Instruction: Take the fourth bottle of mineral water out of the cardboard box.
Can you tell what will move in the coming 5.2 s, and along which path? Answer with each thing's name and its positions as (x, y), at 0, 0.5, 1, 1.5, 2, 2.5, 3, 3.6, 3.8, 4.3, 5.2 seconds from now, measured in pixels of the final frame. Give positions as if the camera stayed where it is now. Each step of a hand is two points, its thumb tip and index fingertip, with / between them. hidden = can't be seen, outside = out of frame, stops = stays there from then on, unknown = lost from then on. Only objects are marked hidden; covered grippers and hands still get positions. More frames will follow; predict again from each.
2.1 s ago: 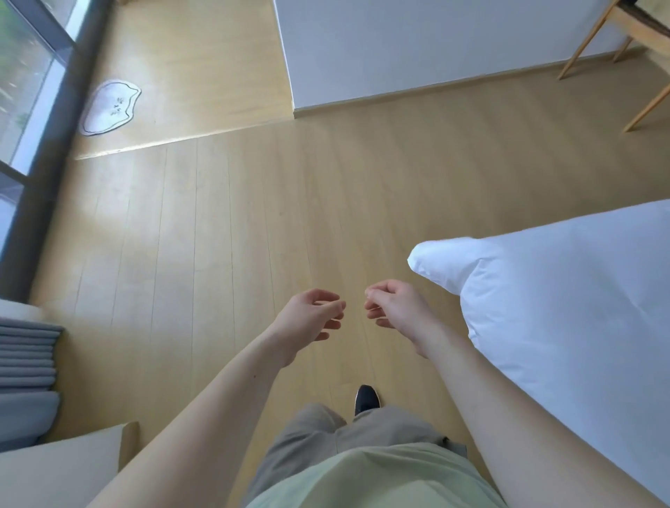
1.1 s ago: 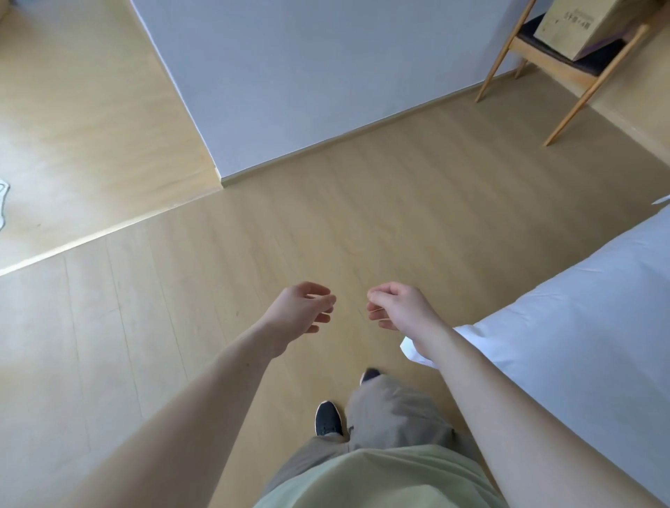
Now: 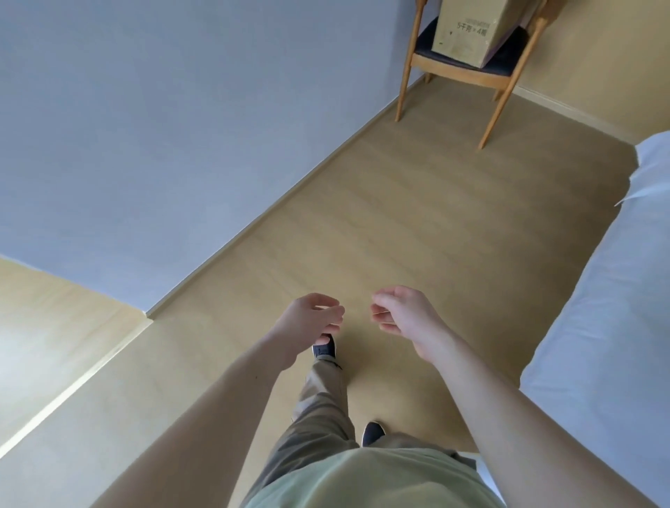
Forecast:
left hand: (341, 307)/(339, 306) (329, 195)/(330, 196) (357, 131)/(357, 134) (402, 55)/(401, 60) (420, 17)/(419, 24) outside outside outside outside outside outside
right hand: (375, 296)/(371, 299) (352, 189)/(345, 193) (382, 134)/(378, 145) (423, 58)/(419, 59) (437, 31)/(434, 34) outside outside outside outside outside outside

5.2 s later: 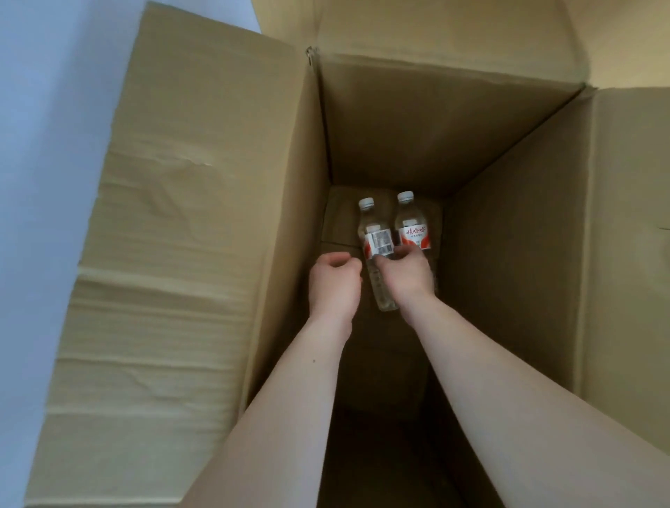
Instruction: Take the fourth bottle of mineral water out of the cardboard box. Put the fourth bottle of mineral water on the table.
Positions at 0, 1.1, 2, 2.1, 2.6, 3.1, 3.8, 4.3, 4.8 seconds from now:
clear water bottle with red and white label: (379, 255) (380, 256) (408, 299) (411, 309) (484, 401) outside outside outside outside
left hand: (356, 261)/(350, 249) (343, 262)/(341, 251) (354, 295)/(355, 282) (357, 308)/(359, 293) (385, 373)/(396, 362) outside outside outside outside
right hand: (377, 251)/(392, 245) (362, 262)/(395, 246) (373, 300)/(422, 267) (373, 309)/(427, 272) (419, 393)/(512, 344) outside outside outside outside

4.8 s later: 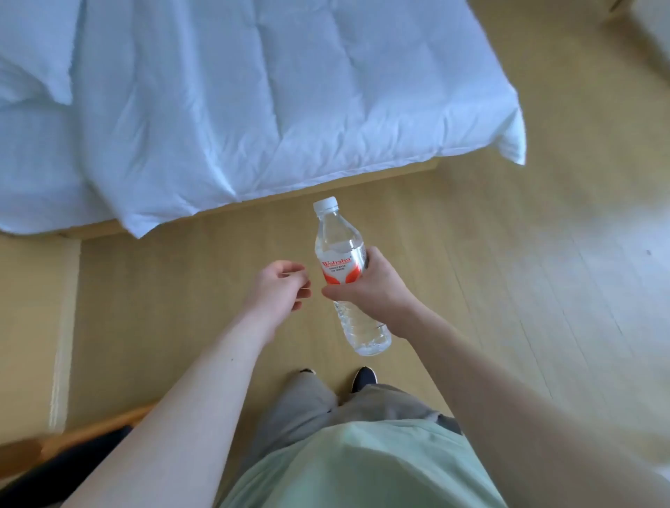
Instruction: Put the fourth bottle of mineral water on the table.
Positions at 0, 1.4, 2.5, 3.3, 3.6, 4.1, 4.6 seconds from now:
clear water bottle with red and white label: (347, 279) (641, 166) outside outside outside outside outside
left hand: (302, 272)/(304, 267) (595, 142)/(598, 143) outside outside outside outside outside
right hand: (323, 293)/(344, 261) (621, 151)/(643, 159) outside outside outside outside outside

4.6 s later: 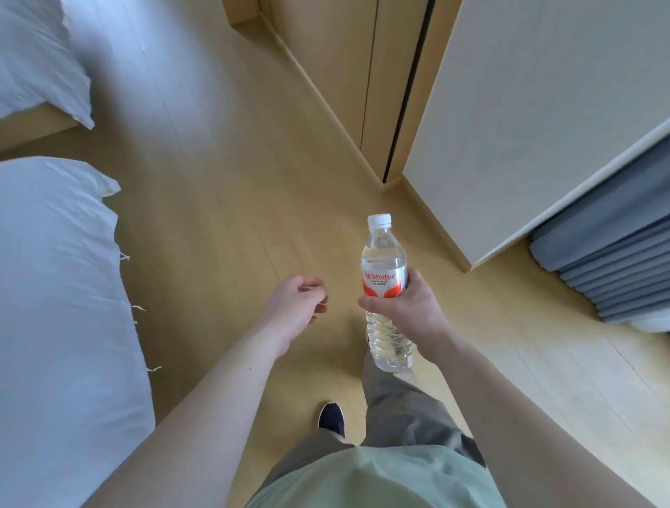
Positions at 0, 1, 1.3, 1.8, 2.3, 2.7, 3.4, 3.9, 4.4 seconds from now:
clear water bottle with red and white label: (386, 293) (371, 97) (347, 44) outside outside outside outside outside outside
left hand: (320, 287)/(324, 283) (322, 110)/(323, 111) (305, 63)/(306, 66) (273, 15)/(274, 16) outside outside outside outside outside
right hand: (358, 303)/(382, 277) (356, 103)/(365, 89) (334, 48)/(343, 38) (296, 1)/outside outside outside outside outside outside

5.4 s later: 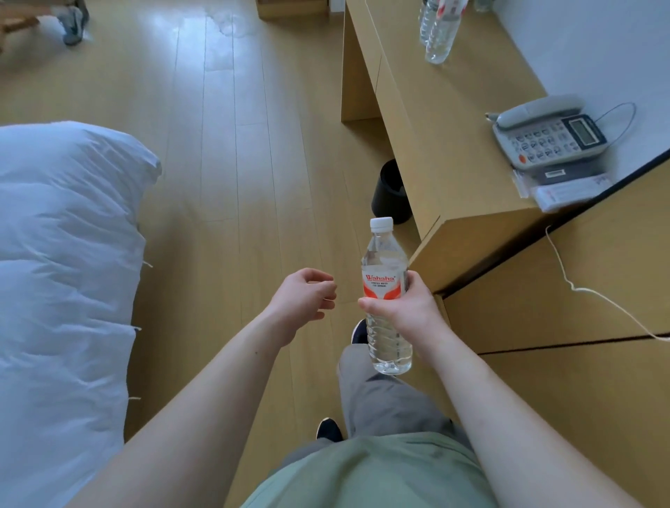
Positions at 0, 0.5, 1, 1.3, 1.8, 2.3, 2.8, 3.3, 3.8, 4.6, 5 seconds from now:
clear water bottle with red and white label: (385, 296) (396, 165) (389, 100) (387, 63) (418, 36) (454, 4) (461, 12) (458, 22) (456, 17) stops
left hand: (332, 281)/(334, 280) (351, 175)/(351, 178) (354, 109)/(354, 111) (354, 70)/(357, 73) (392, 37)/(394, 40) (418, 22)/(419, 26) (421, 26)/(422, 30) (423, 28)/(424, 33) (420, 34)/(420, 39) (419, 72)/(420, 76) (416, 122)/(415, 129)
right hand: (357, 300)/(384, 274) (372, 168)/(393, 158) (368, 104)/(389, 100) (368, 63)/(394, 65) (400, 38)/(425, 39) (431, 13)/(460, 7) (436, 26)/(467, 10) (434, 32)/(460, 27) (433, 21)/(464, 22) (429, 81)/(435, 93) (409, 126)/(407, 139)

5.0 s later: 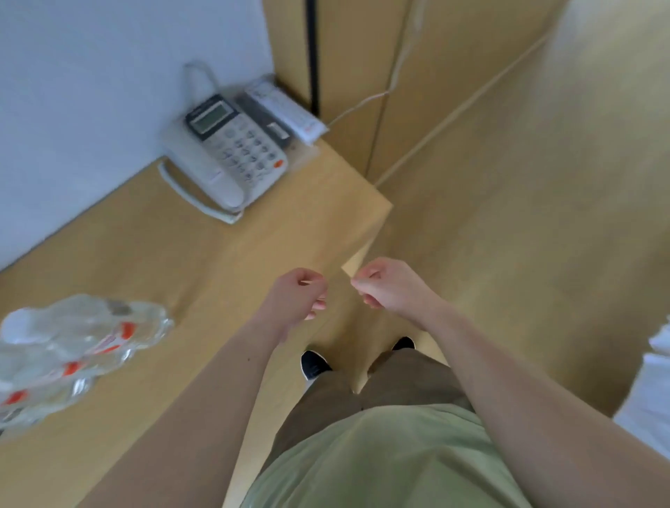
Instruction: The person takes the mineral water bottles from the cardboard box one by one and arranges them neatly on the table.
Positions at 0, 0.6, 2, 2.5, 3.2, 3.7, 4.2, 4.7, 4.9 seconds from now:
left hand: (323, 284)/(325, 283) (524, 241)/(523, 239) outside outside outside outside outside outside outside
right hand: (353, 281)/(356, 280) (570, 262)/(565, 265) outside outside outside outside outside outside outside

